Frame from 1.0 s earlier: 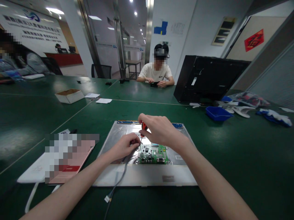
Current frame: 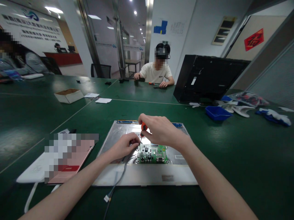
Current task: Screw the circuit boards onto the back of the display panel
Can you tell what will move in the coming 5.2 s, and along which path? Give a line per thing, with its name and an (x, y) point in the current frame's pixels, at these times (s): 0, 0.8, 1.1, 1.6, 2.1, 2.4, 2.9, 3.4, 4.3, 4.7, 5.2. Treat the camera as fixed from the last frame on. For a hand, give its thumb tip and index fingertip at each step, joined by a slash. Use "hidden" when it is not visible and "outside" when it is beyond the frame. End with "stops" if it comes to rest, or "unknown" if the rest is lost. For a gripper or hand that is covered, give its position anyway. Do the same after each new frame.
right hand: (144, 131)/(142, 126) (144, 132)/(143, 125) (141, 127)/(144, 124) (137, 130)/(144, 126) (137, 130)/(142, 124) (143, 130)/(141, 125) (141, 129)/(143, 125) (137, 131)/(144, 126) (142, 131)/(142, 127) (136, 133)/(142, 130) (137, 132)/(143, 128)

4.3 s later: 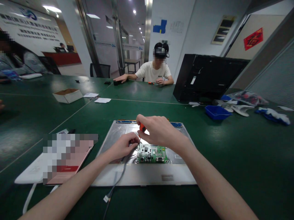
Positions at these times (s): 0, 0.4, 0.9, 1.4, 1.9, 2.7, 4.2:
right hand: (141, 131)/(141, 127) (135, 133)/(142, 130) (136, 132)/(142, 127) (137, 131)/(143, 127) (138, 131)/(143, 126) (141, 129)/(143, 126) (136, 130)/(144, 126)

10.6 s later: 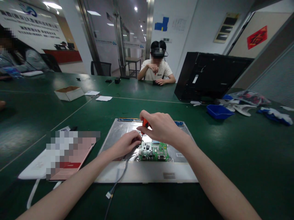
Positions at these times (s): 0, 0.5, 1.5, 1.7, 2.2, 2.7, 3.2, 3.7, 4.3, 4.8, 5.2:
orange-handled screwdriver: (144, 126) (144, 126) (144, 125) (144, 126) (144, 126) (144, 126) (143, 126) (144, 126) (147, 122) (150, 120) (149, 121)
left hand: (140, 142)/(140, 142) (141, 143)/(141, 142) (140, 142)/(142, 140) (140, 142)/(142, 141) (140, 142)/(141, 141) (140, 142)/(141, 142) (140, 142)/(142, 141) (140, 142)/(142, 142) (140, 143)/(141, 143) (136, 134)/(141, 132) (137, 136)/(142, 135)
right hand: (140, 128)/(143, 122) (141, 127)/(142, 122) (144, 127)/(142, 121) (144, 126)/(141, 121) (146, 129)/(140, 120) (144, 127)/(141, 121) (143, 127)/(140, 120) (144, 127)/(141, 121) (145, 124)/(144, 118) (147, 122)/(147, 115) (146, 123)/(147, 117)

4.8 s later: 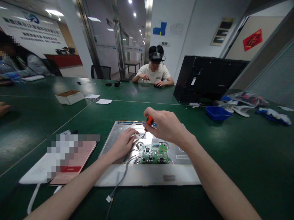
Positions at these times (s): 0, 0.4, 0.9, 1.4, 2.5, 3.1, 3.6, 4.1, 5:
orange-handled screwdriver: (149, 123) (148, 124) (148, 126) (156, 128) (153, 131) (151, 133) (150, 135) (142, 144) (141, 143)
left hand: (136, 136)/(141, 135) (137, 138)/(141, 137) (134, 138)/(136, 139) (138, 138)/(141, 142) (140, 165)/(141, 163) (141, 166)/(141, 166) (140, 165)/(143, 165) (140, 164)/(139, 162) (139, 163)/(140, 163)
right hand: (146, 125)/(146, 118) (146, 126)/(146, 120) (146, 128)/(145, 122) (151, 133)/(151, 124) (148, 137)/(147, 127) (148, 138)/(147, 131) (147, 140)/(145, 133) (141, 149)/(135, 142) (139, 148)/(138, 143)

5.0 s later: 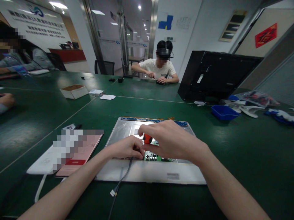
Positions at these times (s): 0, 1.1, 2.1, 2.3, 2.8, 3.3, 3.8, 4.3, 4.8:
orange-handled screwdriver: (147, 140) (148, 144) (149, 143) (148, 143) (150, 144) stops
right hand: (145, 145)/(143, 140) (148, 149)/(149, 146) (146, 148)/(150, 145) (149, 145)/(147, 143) (152, 150)/(151, 147) (149, 151)/(151, 148) (146, 146)/(148, 141) (151, 148)/(148, 145) (147, 149)/(147, 144)

